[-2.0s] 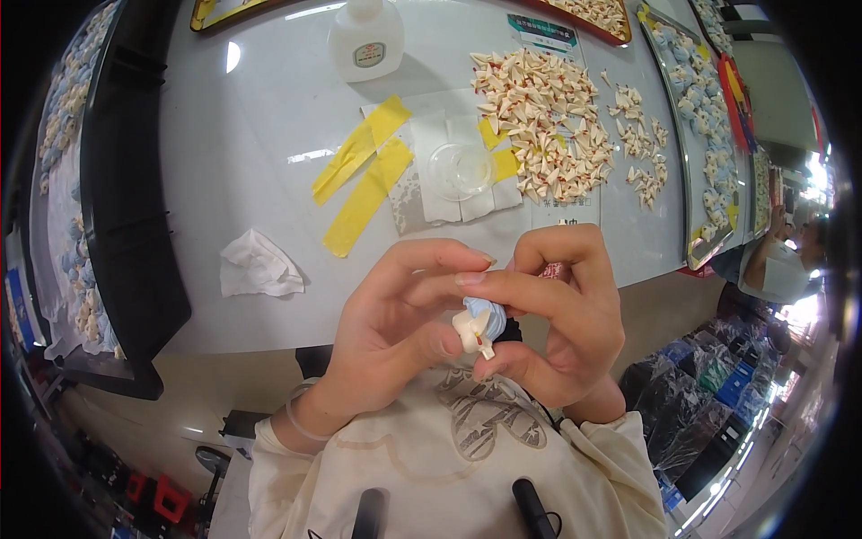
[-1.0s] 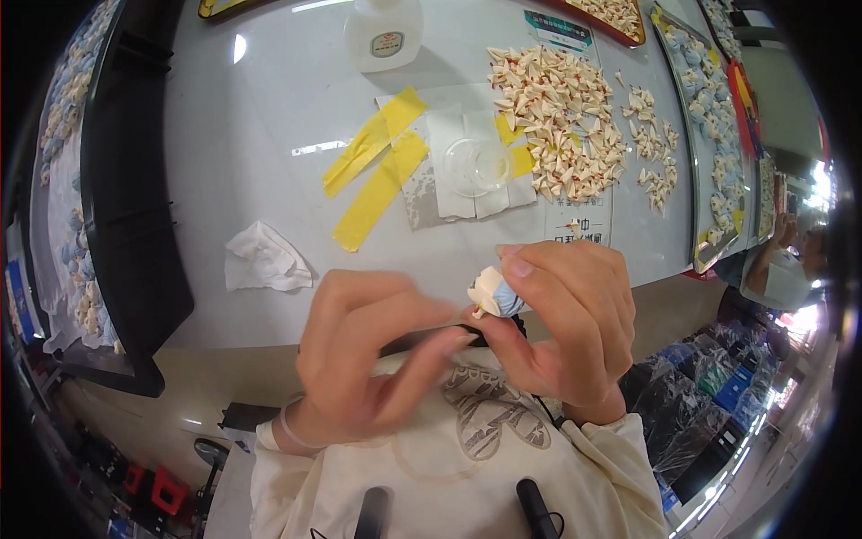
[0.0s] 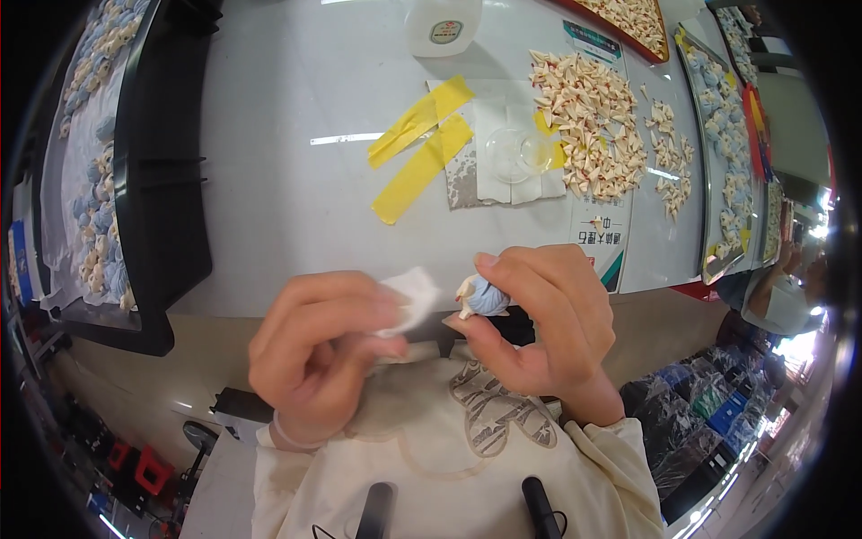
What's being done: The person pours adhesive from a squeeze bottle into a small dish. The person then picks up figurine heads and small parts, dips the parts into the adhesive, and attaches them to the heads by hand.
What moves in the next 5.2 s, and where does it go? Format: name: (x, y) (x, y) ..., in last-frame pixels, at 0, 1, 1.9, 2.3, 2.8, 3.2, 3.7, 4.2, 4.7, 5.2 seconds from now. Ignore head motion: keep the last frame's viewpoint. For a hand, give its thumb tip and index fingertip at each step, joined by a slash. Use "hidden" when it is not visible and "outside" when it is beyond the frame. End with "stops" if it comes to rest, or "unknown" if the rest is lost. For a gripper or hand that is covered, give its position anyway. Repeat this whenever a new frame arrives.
crumpled white tissue: (408, 299) (442, 313) (466, 299) (305, 192) stops
blue-haired figurine head: hidden hidden hidden hidden hidden hidden hidden (125, 283) (77, 336) (127, 240)
left hand: (391, 323)/(387, 303) (438, 302)/(444, 281) (434, 317)/(430, 302) (203, 437)/(175, 414) (109, 187)/(114, 132) (111, 229)/(111, 174) (121, 295)/(126, 271) (119, 295)/(122, 276) (51, 313)/(55, 298) (145, 253)/(134, 236)
right hand: (473, 310)/(490, 264) (478, 309)/(490, 274) (478, 324)/(498, 286) (744, 221)/(762, 207) (740, 263)/(729, 259) (663, 193)/(669, 187) (662, 188)/(670, 182) (658, 183)/(665, 173) (668, 182)/(672, 178) (668, 181)/(667, 170)

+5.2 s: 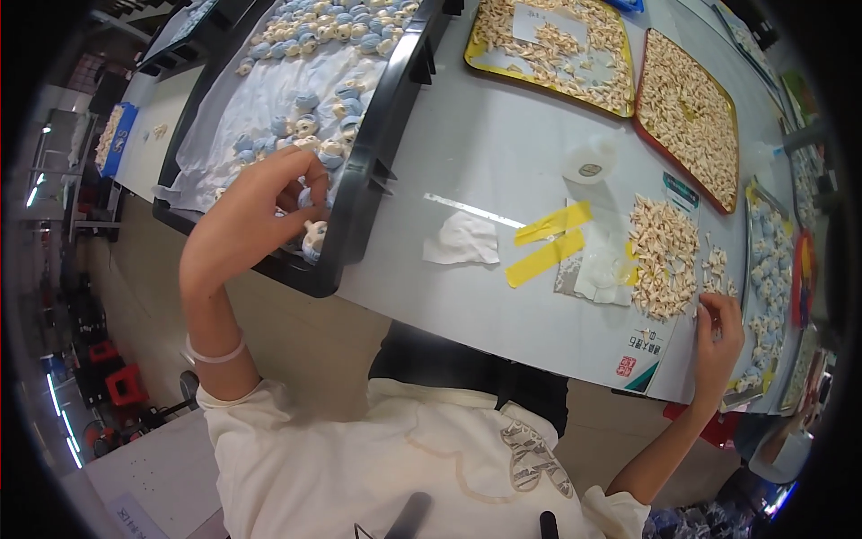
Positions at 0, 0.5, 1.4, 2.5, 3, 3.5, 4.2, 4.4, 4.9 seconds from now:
blue-haired figurine head: (304, 199) (300, 262) (520, 300) (535, 311) (537, 315) (545, 316) (547, 334) (560, 333) (545, 318)
small cream pointed part: hidden hidden hidden (698, 361) (682, 377) (690, 357) (635, 285) (626, 286) (596, 349)
left hand: (314, 218)/(314, 200) (296, 275)/(303, 238) (505, 310)/(497, 283) (530, 314)/(524, 296) (533, 326)/(522, 303) (534, 336)/(527, 309) (534, 357)/(557, 331) (531, 367)/(550, 346) (530, 347)/(555, 304)
right hand: (707, 312)/(709, 303) (707, 313)/(711, 307) (701, 340)/(708, 335) (699, 368)/(704, 359) (670, 377)/(688, 373) (680, 361)/(699, 350) (647, 283)/(656, 268) (638, 289)/(646, 271) (582, 355)/(616, 345)

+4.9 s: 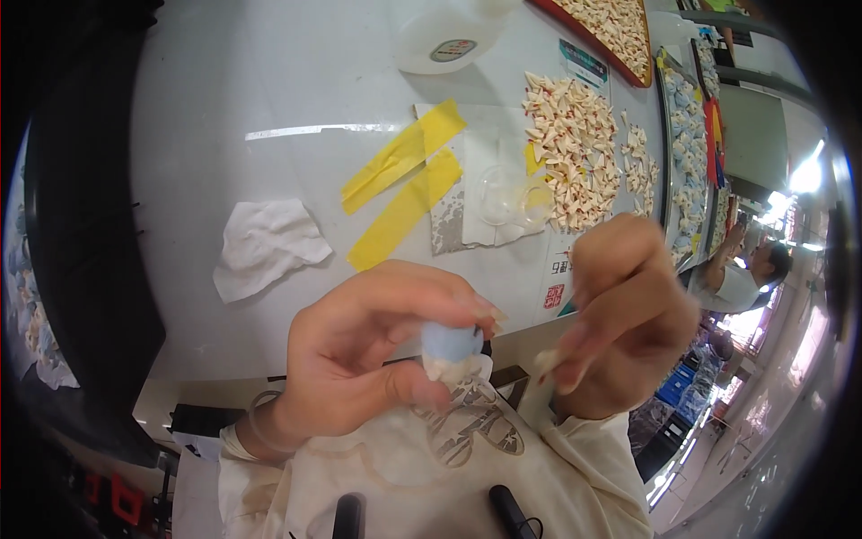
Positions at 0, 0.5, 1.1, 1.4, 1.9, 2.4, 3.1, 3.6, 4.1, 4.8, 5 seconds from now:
blue-haired figurine head: (453, 352) (505, 394) (460, 329) (457, 312) (454, 304) (463, 321) (470, 342) (479, 338) (480, 357) (486, 376) (481, 360)
small cream pointed part: (545, 362) (524, 392) (476, 325) (471, 309) (468, 305) (480, 323) (498, 340) (502, 349) (506, 362) (511, 378) (500, 380)
small cream pointed part: hidden hidden hidden (600, 195) (628, 231) (637, 300) (542, 201) (528, 266) (506, 342) (524, 343) (522, 320)
left hand: (445, 407)/(461, 324) (488, 403)/(504, 373) (464, 347)/(461, 322) (474, 348)/(437, 297) (464, 329)/(440, 286) (466, 350)/(448, 303) (469, 395)/(479, 305) (468, 398)/(487, 307) (485, 398)/(492, 323) (481, 404)/(505, 363) (466, 378)/(490, 338)
right hand: (527, 380)/(574, 348) (506, 388)/(546, 381) (628, 213)/(637, 203) (614, 207)/(620, 196) (626, 234)/(641, 225) (634, 316)/(643, 291) (568, 203)/(575, 186) (563, 301)/(596, 278) (492, 365)/(528, 342) (493, 387)/(533, 346) (474, 391)/(516, 342)

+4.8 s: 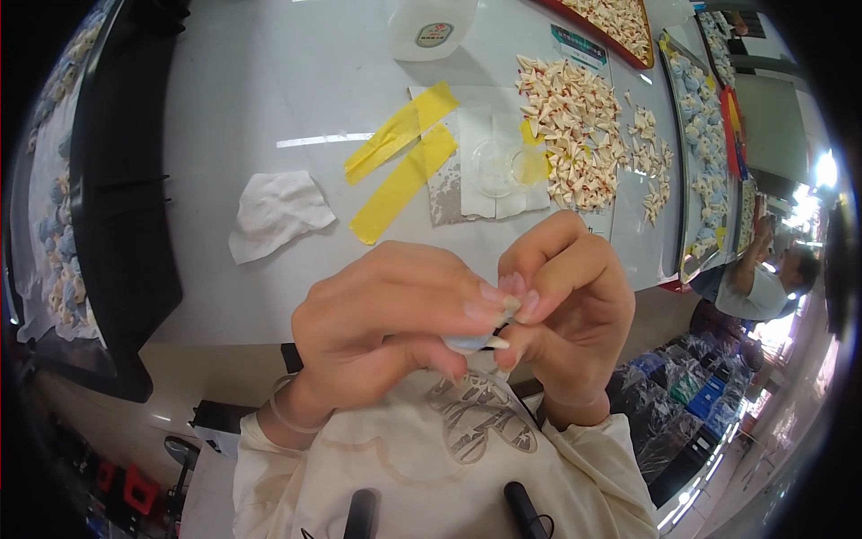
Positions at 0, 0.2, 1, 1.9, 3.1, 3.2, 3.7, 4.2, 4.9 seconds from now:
blue-haired figurine head: (470, 340) (464, 321) (592, 297) hidden hidden hidden hidden hidden hidden
small cream pointed part: (510, 306) (506, 280) hidden hidden hidden hidden hidden hidden hidden
blue-haired figurine head: hidden hidden hidden hidden hidden hidden (39, 240) (394, 366) (453, 306)
left hand: (467, 373)/(487, 323) (454, 346)/(466, 291) (502, 390)/(526, 300) (473, 452)/(473, 455) (62, 169)/(69, 135) (80, 162)/(85, 137) (51, 266)/(43, 246) (413, 421)/(368, 327) (451, 351)/(460, 267)
right hand: (479, 354)/(520, 309) (460, 360)/(498, 300) (574, 319)/(606, 283) (600, 505)/(574, 512) (560, 501)/(529, 500) (558, 488)/(525, 489) (682, 255)/(682, 240) (648, 128)/(651, 123) (656, 135)/(659, 133)

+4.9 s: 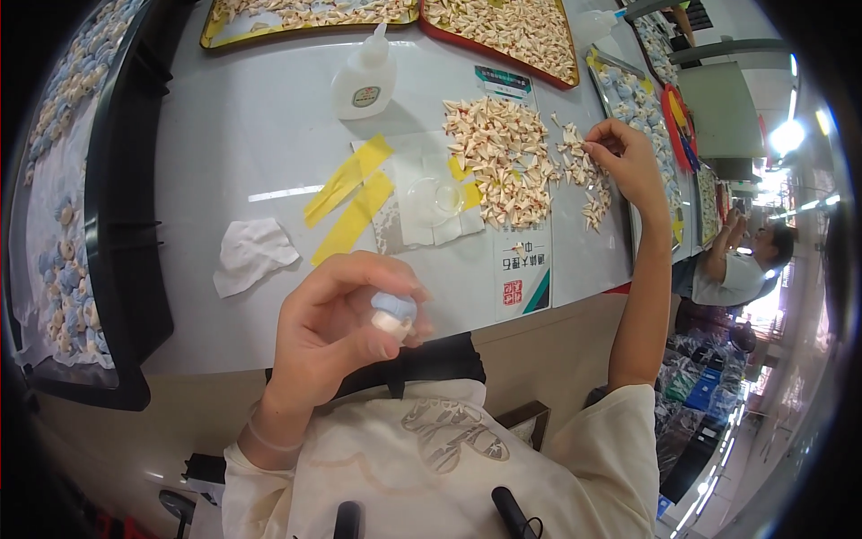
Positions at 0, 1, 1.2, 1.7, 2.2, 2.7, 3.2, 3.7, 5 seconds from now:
blue-haired figurine head: (393, 315) (398, 317) (407, 312) (396, 302) (424, 337) (409, 311) (412, 296) (412, 301) (398, 289)
small cream pointed part: (583, 146) (466, 205) (469, 204) (445, 315) (440, 331) (430, 303) (431, 294) (434, 298) (421, 286)
small cream pointed part: hidden hidden hidden hidden hidden hidden (501, 145) (542, 244) (485, 193)
left hand: (394, 351)/(397, 284) (403, 354)/(409, 291) (411, 354)/(415, 291) (397, 341)/(401, 272) (418, 347)/(422, 314) (414, 333)/(409, 282) (414, 321)/(408, 273) (415, 333)/(411, 276) (406, 334)/(408, 259)
right hand: (590, 148)/(594, 146) (486, 201)/(482, 178) (484, 201)/(484, 176) (438, 329)/(479, 295) (436, 319)/(463, 321) (548, 166)/(552, 149) (517, 149)/(513, 136) (542, 254)/(548, 235) (500, 184)/(498, 168)

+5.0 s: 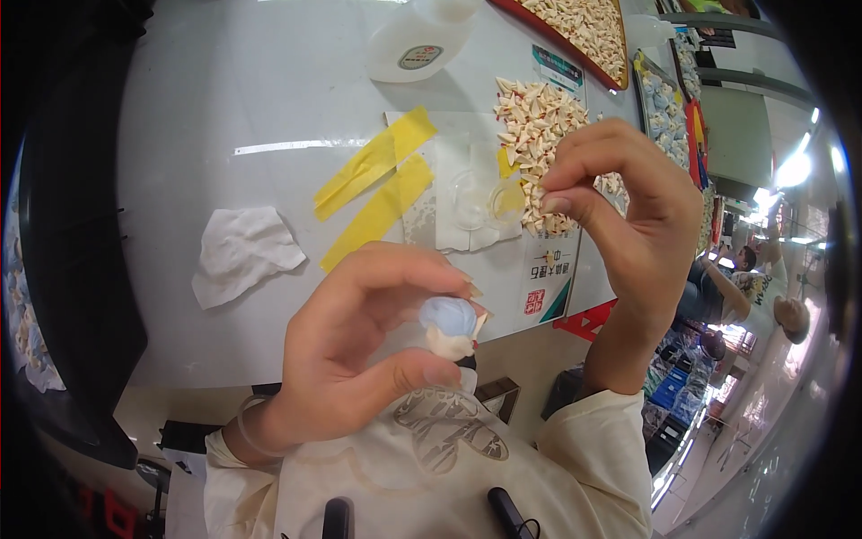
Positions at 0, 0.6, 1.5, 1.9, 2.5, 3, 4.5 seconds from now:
blue-haired figurine head: (450, 327) (455, 336) (454, 377) (448, 351) (690, 236) hidden hidden
small cream pointed part: (480, 326) (473, 355) (464, 368) (460, 374) hidden hidden hidden
small cream pointed part: (545, 205) (542, 266) (479, 355) hidden hidden hidden hidden
left hand: (460, 386)/(461, 287) (455, 388)/(449, 297) (460, 423)/(458, 351) (437, 397)/(429, 295) (420, 348)/(426, 268) unknown
right hand: (562, 197)/(570, 182) (535, 258)/(554, 234) (452, 378)/(499, 361) (452, 407)/(465, 327) (686, 235)/(699, 221) (675, 234)/(686, 217) (651, 225)/(649, 214)

